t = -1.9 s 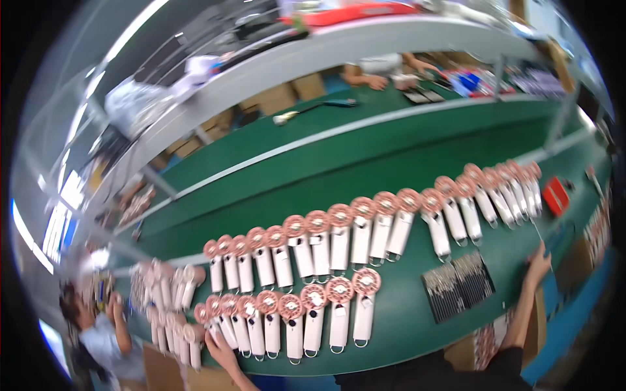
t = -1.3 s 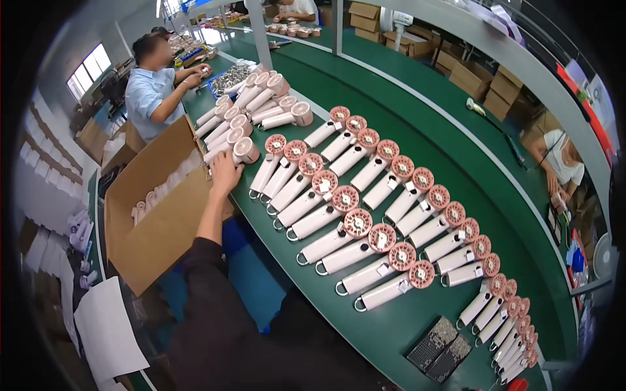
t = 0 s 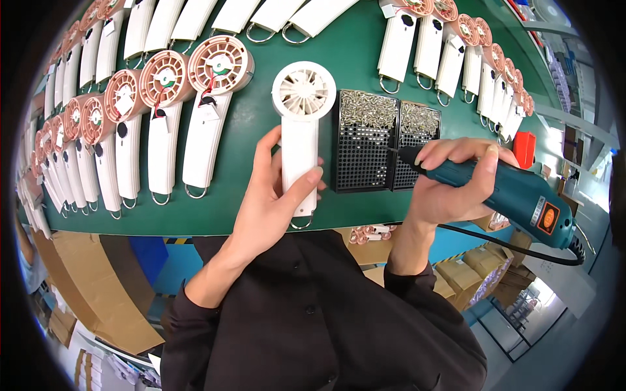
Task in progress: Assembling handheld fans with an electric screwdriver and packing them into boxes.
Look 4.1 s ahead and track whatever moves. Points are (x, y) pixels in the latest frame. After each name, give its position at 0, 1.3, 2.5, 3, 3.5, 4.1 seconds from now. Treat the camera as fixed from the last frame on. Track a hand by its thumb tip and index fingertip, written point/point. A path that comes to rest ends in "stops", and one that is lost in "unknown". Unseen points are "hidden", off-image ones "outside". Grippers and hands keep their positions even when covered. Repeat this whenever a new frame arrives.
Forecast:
teal electric screwdriver: (494, 188) (418, 282) (485, 245) (479, 227) (476, 228) (458, 276)
white and pink handheld fan: (300, 137) (304, 117) (286, 134) (284, 163) (286, 167) (281, 179)
left hand: (317, 171)/(290, 130) (319, 162)/(296, 113) (281, 177)/(271, 124) (259, 198)/(273, 154) (269, 197)/(279, 159) (266, 213)/(303, 173)
right hand: (493, 152)/(496, 139) (406, 294)/(446, 246) (494, 220)/(499, 210) (479, 199)/(487, 191) (474, 196)/(481, 190) (501, 294)/(509, 239)

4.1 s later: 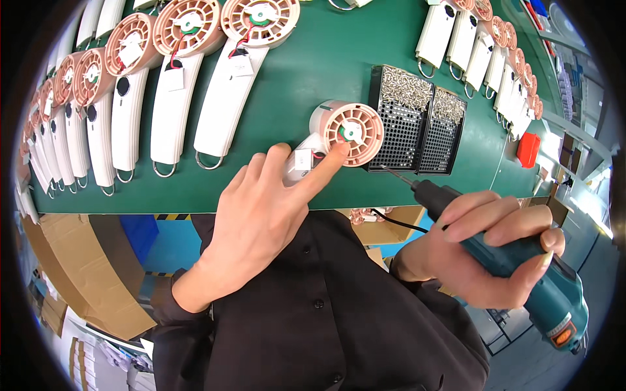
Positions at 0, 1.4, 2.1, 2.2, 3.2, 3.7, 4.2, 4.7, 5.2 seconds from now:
teal electric screwdriver: (509, 262) (504, 238) (499, 228) (499, 228) (490, 274) (464, 253) (488, 269) (518, 228) (514, 219)
left hand: (288, 189)/(341, 148) (277, 186)/(331, 145) (276, 187)/(331, 148) (275, 187)/(331, 148) (279, 196)/(330, 160) (284, 197)/(329, 161) (283, 198)/(327, 163) (291, 190)/(336, 154) (293, 188)/(335, 150)
right hand: (540, 279)/(555, 231) (515, 212)/(523, 201) (499, 199)/(509, 195) (500, 198)/(509, 194) (527, 303)/(553, 253) (456, 204)/(457, 161) (509, 275)/(530, 214) (526, 205)/(519, 201) (517, 193)/(507, 194)

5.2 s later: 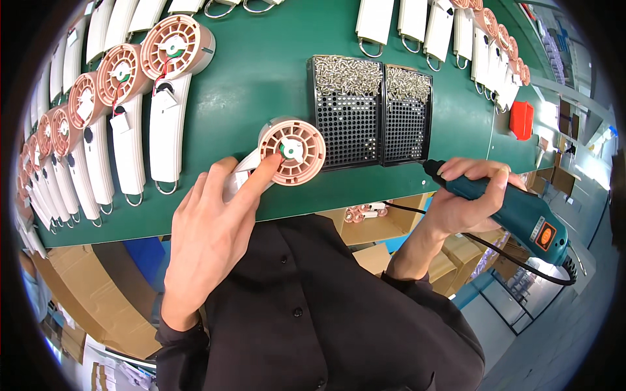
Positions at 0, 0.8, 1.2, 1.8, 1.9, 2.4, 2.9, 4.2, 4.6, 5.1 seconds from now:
teal electric screwdriver: (504, 203) (498, 269) (451, 279) (450, 221) (452, 219) (495, 298) (452, 205) (467, 236) (465, 93) (472, 86)
white and pink handheld fan: (264, 164) (266, 167) (267, 166) (270, 162) (267, 162) (269, 166) (38, 226) (241, 77) (226, 90) (226, 90)
left hand: (247, 201)/(274, 158) (244, 201)/(277, 159) (248, 205)/(279, 164) (255, 203)/(250, 150) (257, 205)/(251, 152) (260, 202)/(247, 158) (52, 228)/(43, 225) (250, 119)/(237, 74) (145, 166)/(106, 150) (41, 228)/(32, 225)
right hand: (503, 171)/(492, 174) (531, 281)/(546, 240) (503, 300)/(527, 233) (423, 183)/(443, 138) (423, 188)/(441, 143) (526, 314)/(547, 269) (415, 153)/(431, 126) (449, 178)/(464, 163) (420, 40)/(424, 40) (430, 45)/(429, 42)

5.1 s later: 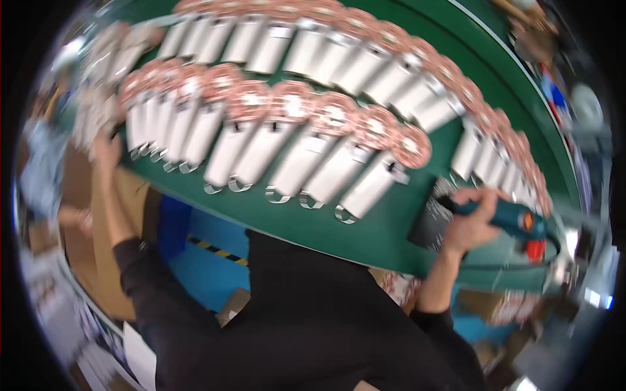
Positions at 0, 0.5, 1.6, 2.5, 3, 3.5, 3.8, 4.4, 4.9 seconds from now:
teal electric screwdriver: (504, 215) (506, 231) (511, 269) (508, 290) (512, 279) (510, 279) (508, 296) (509, 279) (508, 294)
white and pink handheld fan: (110, 117) (102, 110) (411, 207) (424, 201) (423, 200) (424, 201) (424, 201) hidden hidden
left hand: (111, 134)/(104, 121) (111, 130)/(105, 134) (411, 233)/(406, 202) (418, 235)/(414, 194) (417, 236)/(417, 199) unknown
right hand: (491, 190)/(491, 188) (494, 204)/(497, 201) (513, 246)/(518, 243) (522, 274)/(523, 267) (516, 258)/(505, 261) (511, 259)/(510, 257) (520, 282)/(519, 275) (513, 259)/(503, 260) (520, 280)/(520, 273)

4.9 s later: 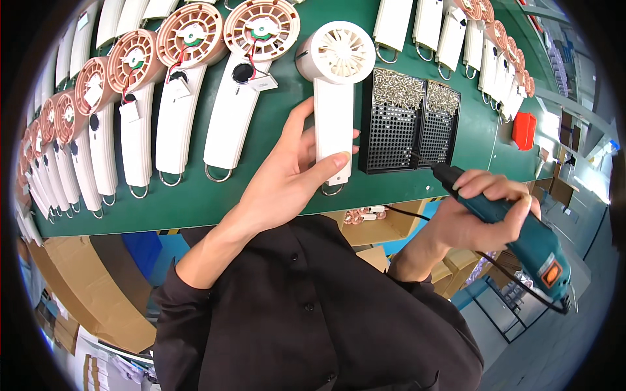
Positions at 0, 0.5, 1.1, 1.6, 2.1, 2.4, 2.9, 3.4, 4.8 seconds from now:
teal electric screwdriver: (511, 227) (510, 204) (509, 205) (467, 279) (439, 285) (432, 282) (508, 245) (503, 215) (505, 215)
white and pink handheld fan: hidden (332, 101) (333, 101) (330, 101) (337, 101) (333, 105) (326, 113) (304, 155) (314, 151)
right hand: (527, 203)/(525, 192) (514, 171)/(502, 172) (515, 176)/(495, 176) (482, 299)/(499, 255) (430, 299)/(462, 253) (404, 290)/(444, 253) (522, 235)/(528, 218) (506, 186)/(508, 180) (517, 190)/(497, 183)

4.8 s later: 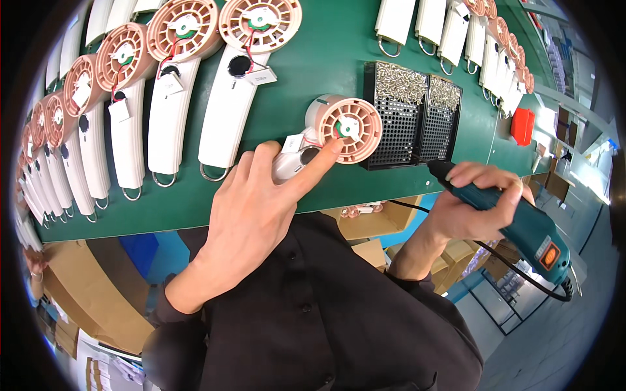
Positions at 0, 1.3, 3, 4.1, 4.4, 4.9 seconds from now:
teal electric screwdriver: (509, 215) (477, 246) (500, 219) (487, 241) (462, 248) (491, 272)
white and pink handheld fan: (315, 147) (322, 146) (315, 142) (323, 163) stops
left hand: (278, 187)/(334, 145) (286, 187)/(335, 145) (283, 184)/(334, 139) (288, 203)/(335, 165) stops
right hand: (521, 190)/(501, 182) (489, 241)/(508, 195) (503, 191)/(504, 186) (525, 235)/(531, 171) (460, 227)/(477, 170) (525, 293)/(536, 245)

